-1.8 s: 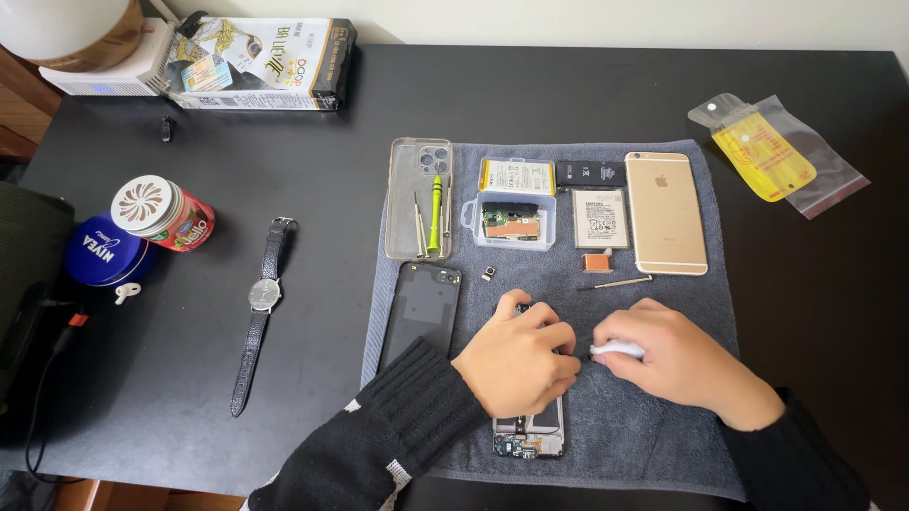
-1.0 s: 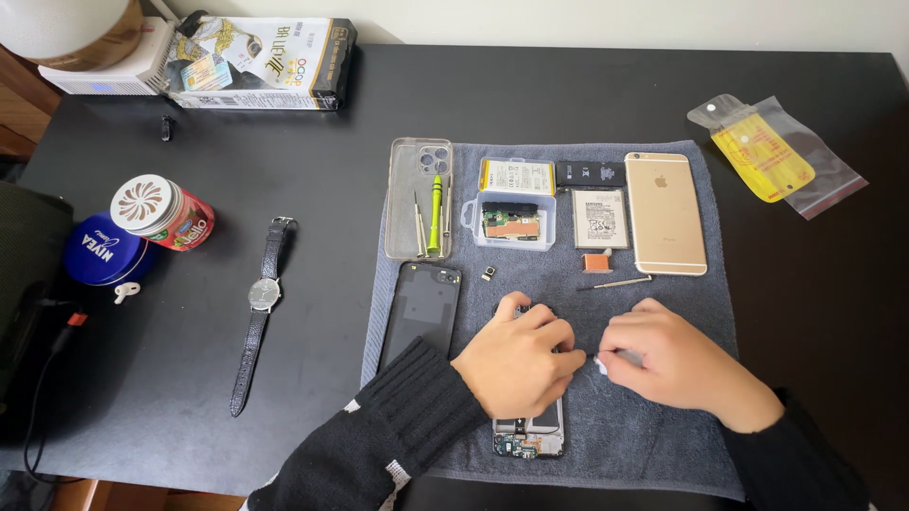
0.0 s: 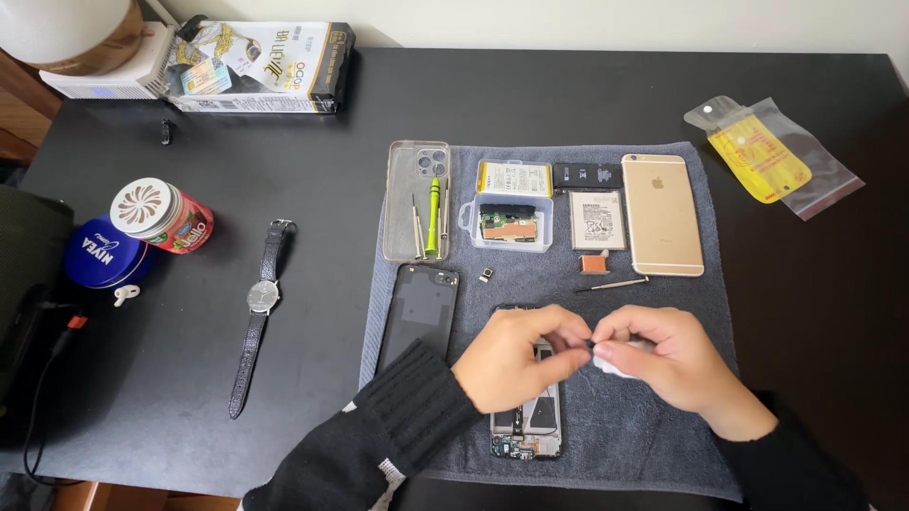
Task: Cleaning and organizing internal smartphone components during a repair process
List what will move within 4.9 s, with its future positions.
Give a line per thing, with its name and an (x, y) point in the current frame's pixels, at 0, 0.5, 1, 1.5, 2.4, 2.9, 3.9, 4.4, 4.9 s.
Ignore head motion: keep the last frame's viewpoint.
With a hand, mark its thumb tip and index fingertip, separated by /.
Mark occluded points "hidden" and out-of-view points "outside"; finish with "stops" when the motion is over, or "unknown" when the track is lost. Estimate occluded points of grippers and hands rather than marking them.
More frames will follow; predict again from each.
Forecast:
white cleaning wipe: (612, 366) (617, 372) (618, 373) (602, 345) (601, 331) (616, 334) (608, 348) stops
tiny black phone component: (589, 345) (593, 351) (592, 356) (577, 338) (585, 351) (584, 367) (580, 342) stops
left hand: (583, 357)/(590, 341) (586, 353)/(597, 343) (589, 360)/(595, 348) (577, 346)/(578, 334) (586, 355)/(580, 347) (582, 377)/(580, 366) (580, 352)/(576, 342) (585, 349)/(588, 341) (581, 353)/(587, 343)
right hand: (601, 351)/(592, 351) (601, 349)/(593, 357) (600, 351)/(595, 358) (607, 344)/(590, 326) (608, 347)/(608, 306) (612, 358)/(626, 357) (607, 358)/(599, 348) stops

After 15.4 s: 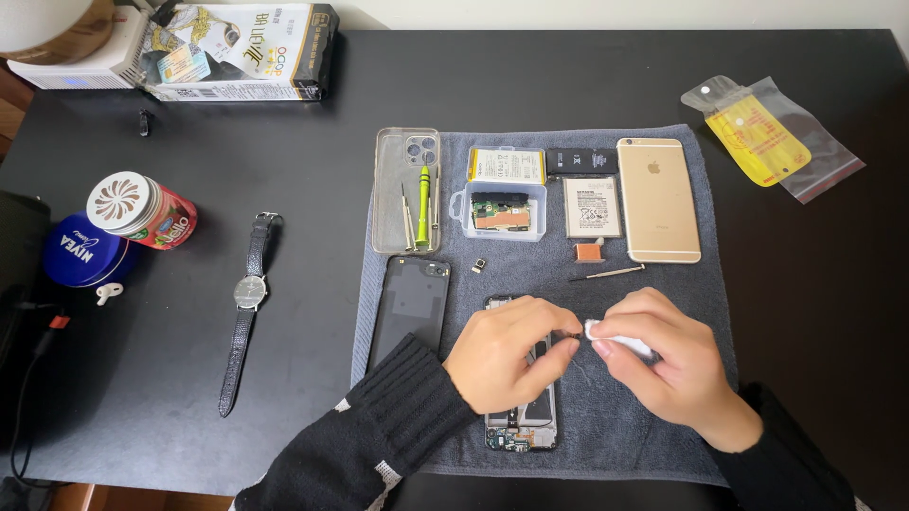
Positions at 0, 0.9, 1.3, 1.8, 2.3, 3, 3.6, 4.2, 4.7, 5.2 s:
white cleaning wipe: (619, 341) (602, 341) (597, 339) (586, 337) (586, 341) stops
left hand: (571, 341)/(577, 331) (576, 346)/(578, 313) (578, 348)/(579, 323) (582, 352)/(574, 337) (577, 355)/(577, 318) (579, 356)/(580, 324) (578, 356)/(582, 328) stops
right hand: (601, 341)/(593, 336) (600, 342)/(583, 335) (598, 344)/(585, 338) (599, 348)/(585, 339) (601, 351)/(588, 347) (605, 357)/(591, 353) stops

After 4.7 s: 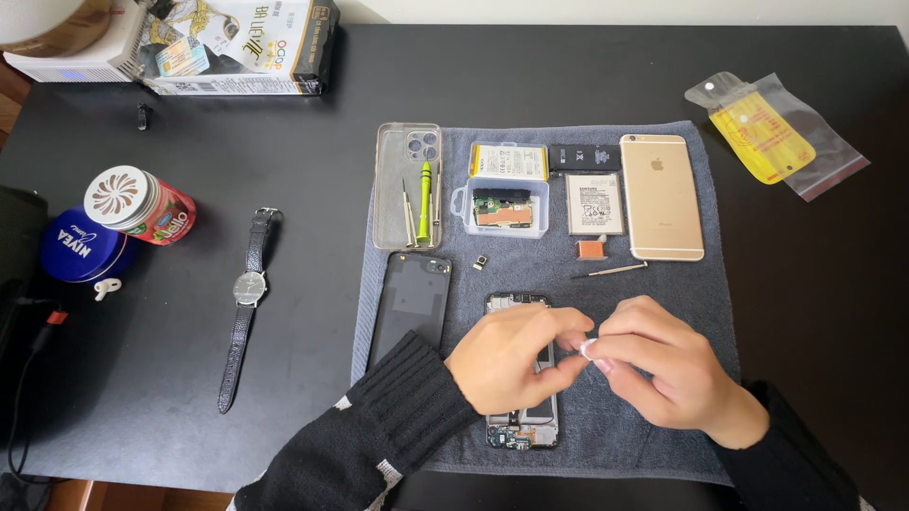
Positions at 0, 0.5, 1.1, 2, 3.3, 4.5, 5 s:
white cleaning wipe: (588, 346) (587, 346) (588, 345) (589, 346) (601, 344) (603, 334) (591, 336)
left hand: (584, 356)/(587, 331) (582, 355)/(586, 332) (584, 356)/(587, 333) (585, 355)/(581, 344) (580, 347)/(568, 348) (582, 347)/(581, 340) (581, 339)/(590, 337)
right hand: (605, 356)/(592, 354) (602, 358)/(590, 353) (604, 356)/(592, 353) (605, 358)/(594, 357) (610, 350)/(593, 347) (615, 346)/(599, 337) (604, 344)/(593, 350)

